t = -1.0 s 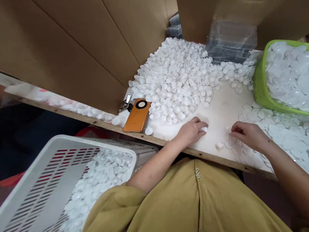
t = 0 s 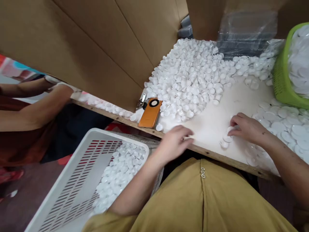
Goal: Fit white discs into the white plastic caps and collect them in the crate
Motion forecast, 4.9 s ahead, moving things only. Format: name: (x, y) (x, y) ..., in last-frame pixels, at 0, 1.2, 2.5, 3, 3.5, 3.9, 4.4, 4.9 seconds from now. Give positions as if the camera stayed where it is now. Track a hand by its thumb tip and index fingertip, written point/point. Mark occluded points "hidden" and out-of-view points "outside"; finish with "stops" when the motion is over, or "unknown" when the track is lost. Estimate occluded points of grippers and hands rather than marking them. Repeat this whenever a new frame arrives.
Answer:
white disc: (231, 131) (210, 126) (210, 126) hidden hidden hidden hidden hidden
white disc: hidden hidden hidden hidden hidden hidden (237, 116) (215, 127)
left hand: (193, 142)/(193, 137) (211, 130)/(209, 128) (212, 130)/(207, 127) (121, 159)/(118, 158) (195, 112)/(198, 111) (197, 122)/(202, 120) (208, 130)/(213, 124) (216, 133)/(214, 126)
right hand: (229, 132)/(233, 128) (207, 124)/(213, 124) (208, 126)/(213, 125) (230, 118)/(234, 116) (236, 115)/(232, 115) (238, 113)/(234, 113) (236, 115)/(234, 114) (214, 126)/(218, 126)

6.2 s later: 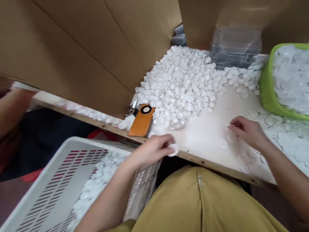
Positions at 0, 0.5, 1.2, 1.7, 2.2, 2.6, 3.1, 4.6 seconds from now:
white disc: hidden (229, 128) (224, 128) (227, 126) (223, 132) (209, 135) (208, 135) hidden
white plastic cap: hidden hidden hidden (209, 125) (206, 132) (206, 135) (206, 135) hidden
left hand: (173, 151)/(172, 150) (175, 126)/(173, 123) (208, 141)/(210, 128) (211, 129)/(212, 125) (204, 135)/(206, 130) (210, 138)/(207, 133) (209, 138)/(205, 134) (203, 136)/(203, 131)
right hand: (228, 128)/(230, 127) (236, 127)/(237, 126) (223, 129)/(222, 125) (226, 128)/(225, 125) (223, 130)/(222, 128) (208, 134)/(211, 134) (204, 134)/(210, 132) (213, 131)/(215, 129)

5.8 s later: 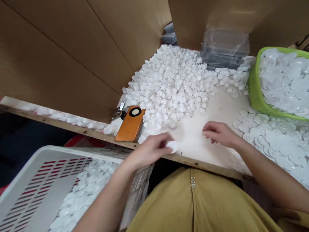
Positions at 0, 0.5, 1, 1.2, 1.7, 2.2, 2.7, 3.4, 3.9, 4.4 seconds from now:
white plastic cap: hidden hidden (191, 129) (194, 132) (194, 135) (196, 134) (197, 135) hidden hidden hidden
white disc: hidden (213, 126) (212, 129) (203, 134) (197, 135) (199, 135) (200, 136) hidden hidden hidden
white plastic cap: hidden hidden hidden hidden hidden hidden hidden hidden (185, 132) (195, 138)
white disc: hidden hidden hidden hidden hidden hidden hidden (217, 144) (209, 141) (200, 138)
left hand: (170, 151)/(169, 148) (157, 136)/(156, 131) (189, 135)/(191, 126) (195, 137)/(195, 131) (197, 140)/(194, 135) (198, 137)/(194, 135) (199, 137)/(195, 133) (138, 153)/(135, 145) (186, 136)/(187, 132) (198, 142)/(196, 137)
right hand: (206, 131)/(207, 132) (232, 124)/(236, 124) (211, 130)/(213, 129) (203, 134)/(205, 131) (193, 133)/(196, 131) (192, 132)/(198, 131) (194, 132)/(199, 131) (218, 148)/(215, 142) (223, 140)/(222, 140) (198, 137)/(203, 137)

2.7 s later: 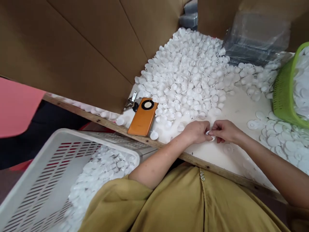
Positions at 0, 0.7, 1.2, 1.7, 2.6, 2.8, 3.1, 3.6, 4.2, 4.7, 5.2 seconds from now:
white plastic cap: hidden hidden (199, 132) (208, 138) (208, 139) (206, 142) (96, 177) hidden hidden hidden hidden
white disc: hidden (229, 147) (222, 144) (214, 140) (209, 139) (206, 141) (96, 176) hidden hidden hidden hidden
white disc: hidden hidden hidden hidden hidden hidden hidden (234, 139) (211, 135) (209, 136) (183, 144)
white plastic cap: hidden hidden hidden hidden hidden hidden hidden hidden hidden (207, 136) (183, 145)
left hand: (212, 139)/(208, 133) (151, 148)/(148, 139) (200, 136)/(201, 131) (211, 143)/(208, 137) (208, 144)/(206, 135) (205, 146)/(204, 140) (108, 171)/(107, 165) (177, 140)/(175, 135) (211, 140)/(207, 135) (209, 141)/(205, 134) (179, 151)/(179, 145)
right hand: (208, 133)/(213, 132) (231, 151)/(228, 145) (238, 145)/(235, 144) (213, 139)/(218, 139) (206, 138)/(213, 137) (207, 141)/(211, 141) (236, 134)/(237, 135) (234, 138)/(236, 134) (210, 135)/(214, 134) (206, 135)/(212, 133) (216, 135)/(219, 135)

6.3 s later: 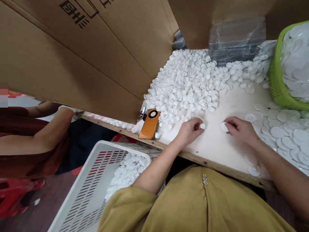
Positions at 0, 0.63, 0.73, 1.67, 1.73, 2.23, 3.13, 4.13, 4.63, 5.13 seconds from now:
white disc: (225, 127) (205, 134) (206, 134) (205, 133) (205, 133) (204, 132) (133, 160) hidden hidden hidden
white plastic cap: (202, 126) hidden hidden hidden hidden hidden (133, 161) hidden hidden hidden
white disc: hidden hidden hidden hidden hidden hidden hidden (230, 122) (200, 134) (200, 133)
left hand: (201, 129)/(202, 124) (208, 137)/(206, 133) (208, 139)/(206, 133) (207, 138)/(204, 134) (207, 138)/(204, 134) (207, 138)/(204, 133) (136, 164)/(139, 160) (197, 134)/(197, 128) (203, 140)/(198, 136) (202, 142)/(201, 138)
right hand: (226, 125)/(224, 124) (204, 133)/(210, 132) (204, 133)/(210, 132) (204, 132)/(209, 131) (204, 132)/(209, 131) (203, 131)/(209, 130) (242, 120)/(243, 118) (229, 122)/(229, 120) (198, 135)/(202, 133) (201, 134)/(204, 132)

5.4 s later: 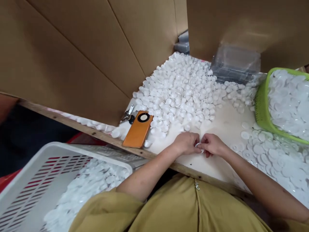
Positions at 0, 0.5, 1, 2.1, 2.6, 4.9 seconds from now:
white plastic cap: (198, 146) (143, 164) hidden hidden hidden hidden
white disc: (199, 146) (143, 164) hidden hidden hidden hidden
white disc: hidden hidden hidden (210, 156) (207, 144) hidden
left hand: (200, 152)/(197, 145) (145, 170)/(132, 174) (172, 138)/(172, 131) (205, 149)/(206, 141) (206, 148)/(205, 144) (191, 132)/(187, 132)
right hand: (198, 146)/(203, 144) (222, 148)/(223, 146) (233, 148)/(233, 148) (210, 153)/(211, 148) (207, 144)/(212, 144) (231, 142)/(233, 138)

